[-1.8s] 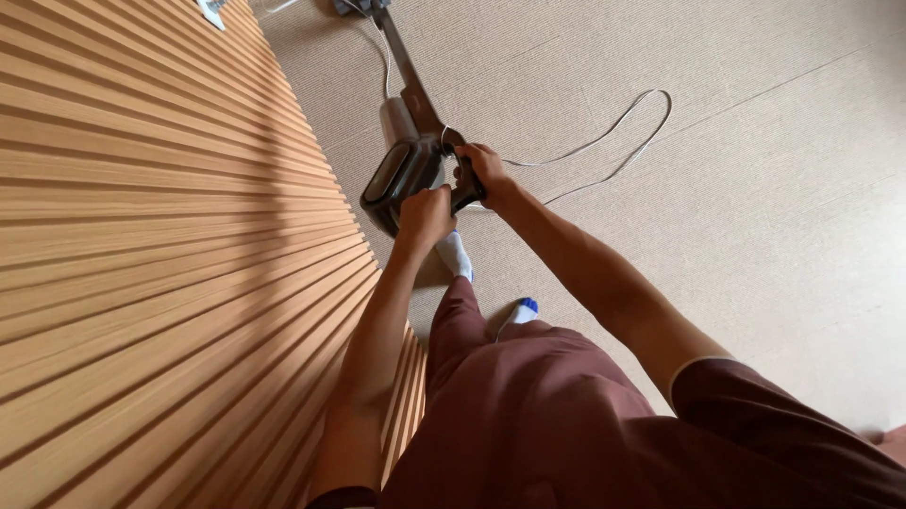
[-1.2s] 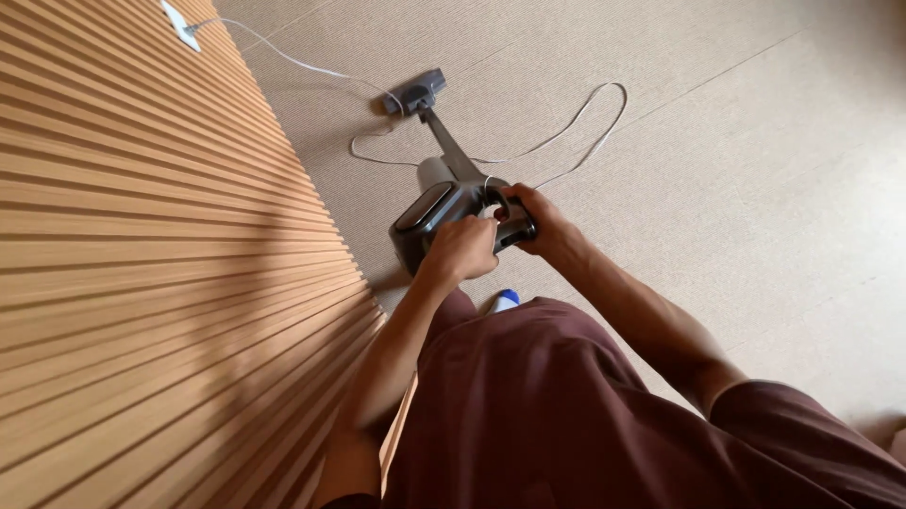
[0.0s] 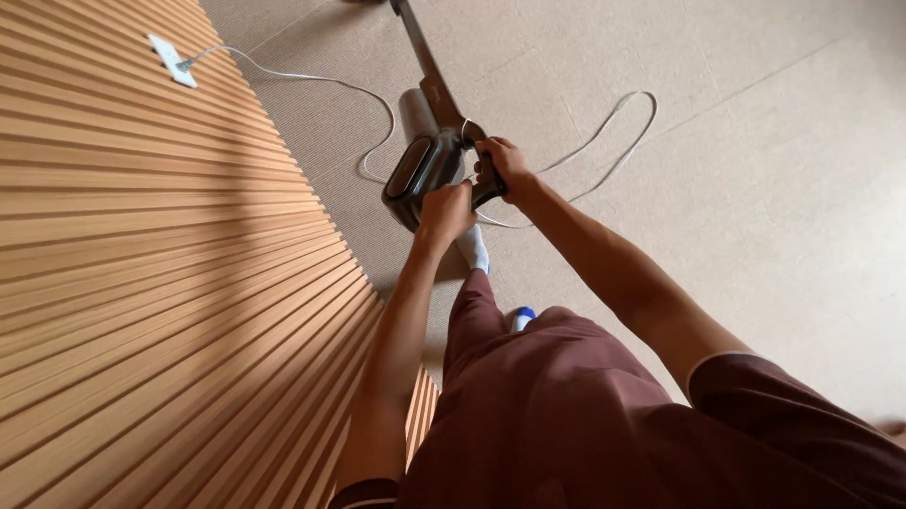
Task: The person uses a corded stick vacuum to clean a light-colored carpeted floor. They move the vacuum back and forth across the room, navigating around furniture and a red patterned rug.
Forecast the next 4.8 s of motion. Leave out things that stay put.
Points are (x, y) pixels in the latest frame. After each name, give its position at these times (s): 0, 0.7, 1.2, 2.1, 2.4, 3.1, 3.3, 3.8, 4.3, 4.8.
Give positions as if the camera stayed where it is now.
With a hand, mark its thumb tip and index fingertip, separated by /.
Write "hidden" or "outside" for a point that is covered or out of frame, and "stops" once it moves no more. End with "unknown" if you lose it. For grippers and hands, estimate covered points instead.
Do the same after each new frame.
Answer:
gray corded stick vacuum: (439, 141) (590, 254) (585, 212) (575, 92) (673, 152) (696, 103) (661, 59) (656, 9) (808, 84) outside
left hand: (472, 213)/(467, 201) (606, 327)/(600, 324) (612, 293)/(600, 281) (610, 170)/(600, 165) (703, 232)/(690, 224) (722, 185)/(702, 177) (689, 142)/(675, 136) (677, 97)/(669, 88) (849, 151)/(834, 139) outside
right hand: (477, 142)/(480, 144) (648, 260)/(636, 267) (633, 219)/(625, 228) (623, 97)/(619, 110) (718, 155)/(709, 166) (739, 104)/(735, 120) (713, 62)/(712, 80) (705, 10)/(701, 31) (858, 74)/(850, 90) outside

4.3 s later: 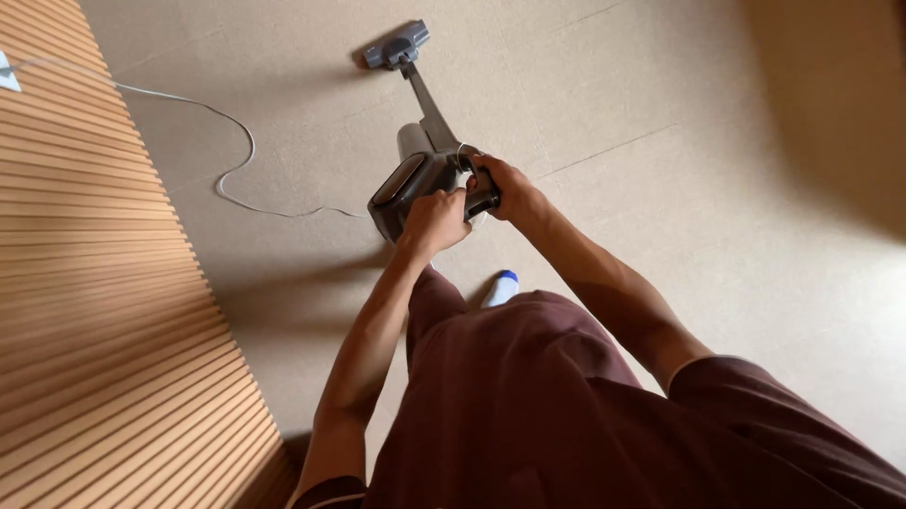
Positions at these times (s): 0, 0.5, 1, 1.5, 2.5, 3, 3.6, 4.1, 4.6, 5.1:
gray corded stick vacuum: (432, 160) (479, 173) (441, 67) (460, 60) (607, 134) (579, 7) outside (710, 81) (734, 47) outside
left hand: (463, 222)/(460, 210) (508, 243)/(504, 232) (469, 138)/(462, 136) (484, 129)/(483, 123) (637, 199)/(624, 198) (599, 72)/(592, 78) (610, 57)/(601, 58) (738, 150)/(720, 153) (756, 111)/(741, 117) (699, 34)/(692, 32)
right hand: (480, 157)/(484, 171) (524, 175)/(525, 186) (488, 79)/(492, 94) (503, 71)/(506, 88) (637, 146)/(630, 158) (621, 24)/(619, 42) (630, 5)/(629, 24) (750, 97)/(743, 112) (766, 62)/(759, 78) outside

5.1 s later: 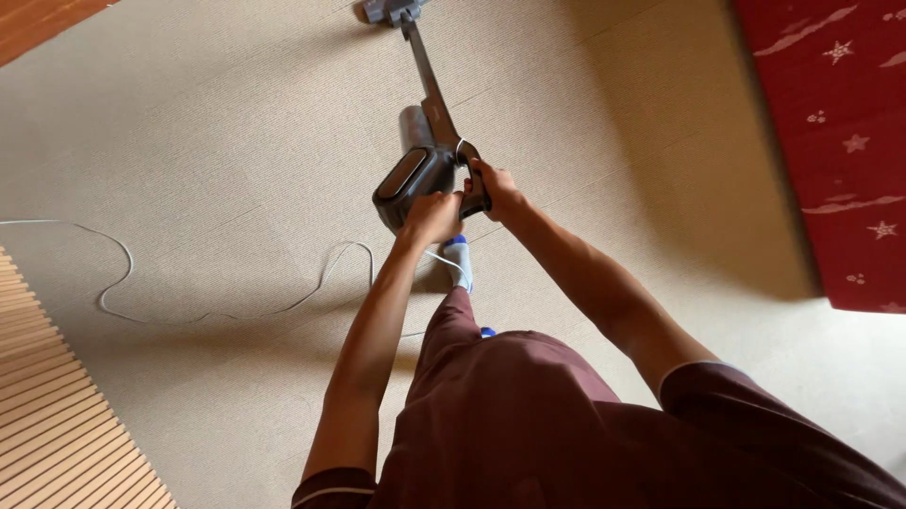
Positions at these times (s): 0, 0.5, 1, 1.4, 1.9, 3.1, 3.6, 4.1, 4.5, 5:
gray corded stick vacuum: (432, 156) (461, 169) (546, 281) (570, 338) (571, 405) (583, 135) (618, 185) (646, 203) (662, 86) (651, 60)
left hand: (454, 225)/(454, 215) (478, 239)/(477, 234) (565, 349)/(557, 340) (582, 406)/(577, 391) (590, 464)/(577, 441) (609, 186)/(610, 178) (644, 245)/(643, 239) (678, 273)/(676, 268) (702, 149)/(699, 146) (681, 114)/(672, 106)
right hand: (476, 160)/(479, 173) (508, 176)/(510, 190) (589, 286)/(588, 296) (608, 337)/(605, 344) (592, 392)/(590, 398) (617, 128)/(616, 145) (670, 185)/(669, 197) (696, 203)/(694, 215) (706, 92)/(706, 106) (691, 49)/(692, 64)

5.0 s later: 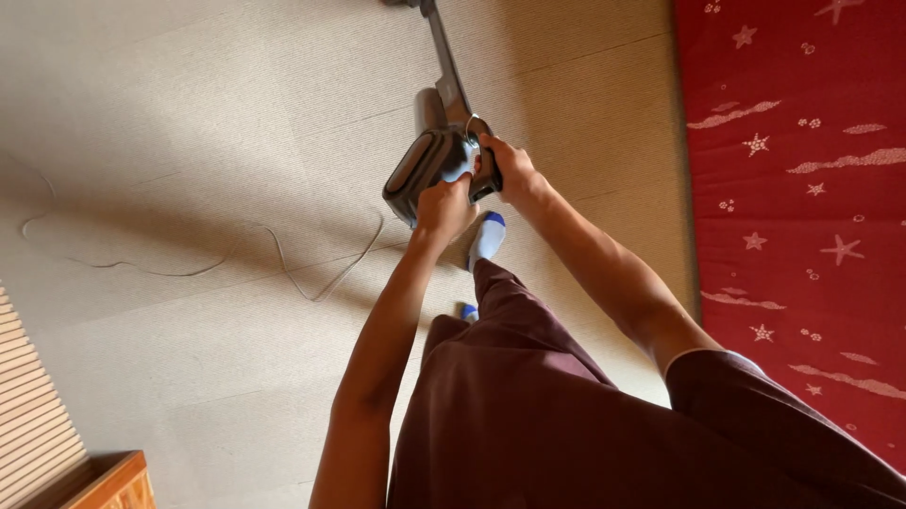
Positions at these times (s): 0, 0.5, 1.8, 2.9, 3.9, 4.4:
gray corded stick vacuum: (444, 141) (494, 260) (560, 107) (665, 178) (713, 109) (789, 242)
left hand: (468, 201)/(465, 190) (508, 330)/(515, 324) (580, 169)/(577, 160) (678, 253)/(678, 246) (726, 188)/(725, 179) (822, 324)/(815, 317)
right hand: (487, 139)/(492, 152) (549, 266)/(545, 276) (602, 107)/(607, 118) (707, 194)/(703, 204) (770, 124)/(766, 137) (843, 261)/(827, 270)

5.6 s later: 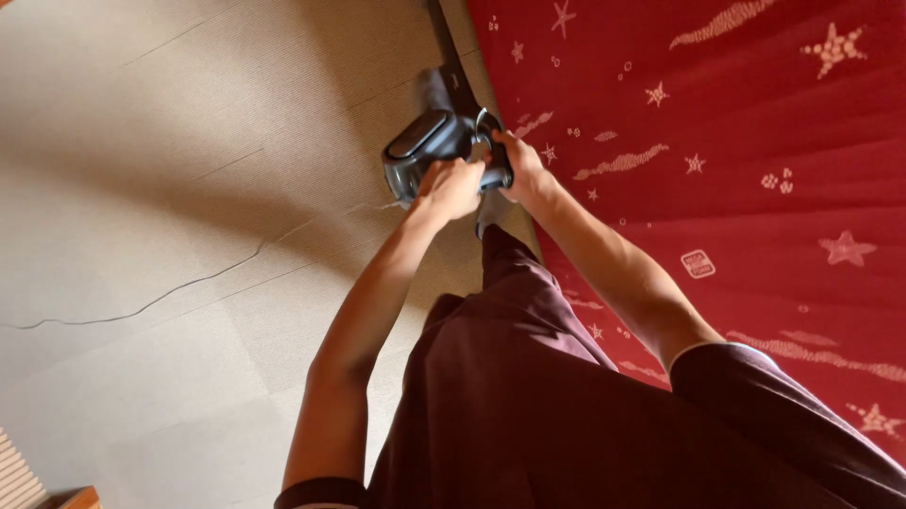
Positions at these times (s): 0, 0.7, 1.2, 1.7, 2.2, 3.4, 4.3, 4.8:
gray corded stick vacuum: (446, 124) (475, 330) (476, 289) (496, 288) (523, 398) (473, 258) (485, 480) (420, 327)
left hand: (468, 192)/(475, 183) (497, 402)/(502, 386) (501, 363)/(507, 347) (520, 362)/(519, 345) (553, 456)/(555, 441) (507, 303)/(502, 293) outside (459, 378)/(452, 365)
right hand: (497, 134)/(499, 145) (530, 335)/(526, 342) (528, 293)/(532, 299) (543, 287)/(545, 290) (570, 403)/(567, 408) (511, 258)/(515, 260) (527, 472)/(529, 469) (459, 319)/(467, 321)

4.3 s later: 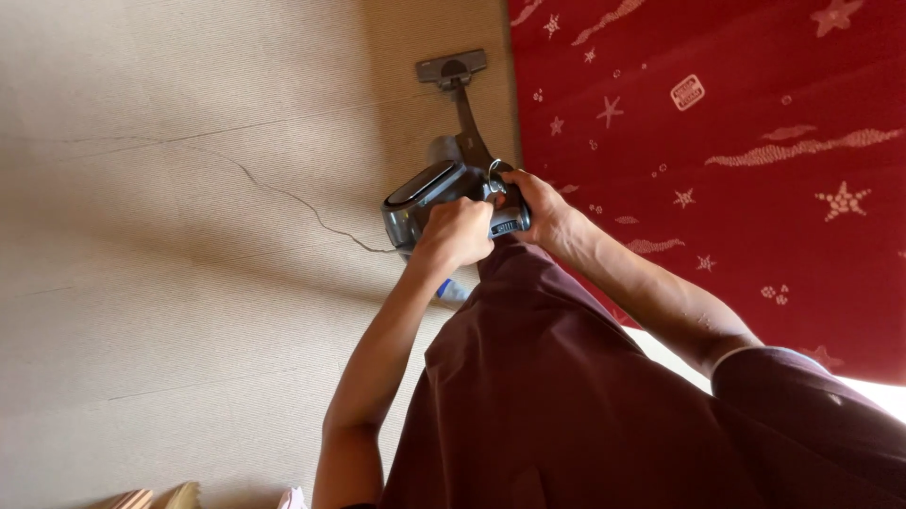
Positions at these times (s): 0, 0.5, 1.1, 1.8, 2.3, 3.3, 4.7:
gray corded stick vacuum: (456, 174) (410, 36) (385, 60) (334, 168) (313, 43) (287, 105) (277, 60)
left hand: (481, 238)/(483, 231) (442, 96)/(436, 87) (408, 122)/(404, 113) (371, 232)/(360, 226) (360, 110)/(351, 102) (321, 164)/(314, 153) (285, 104)/(278, 111)
right hand: (502, 175)/(503, 184) (454, 37)/(461, 49) (420, 62)/(422, 72) (374, 161)/(386, 173) (349, 34)/(360, 49) (318, 90)/(326, 104) (315, 76)/(329, 95)

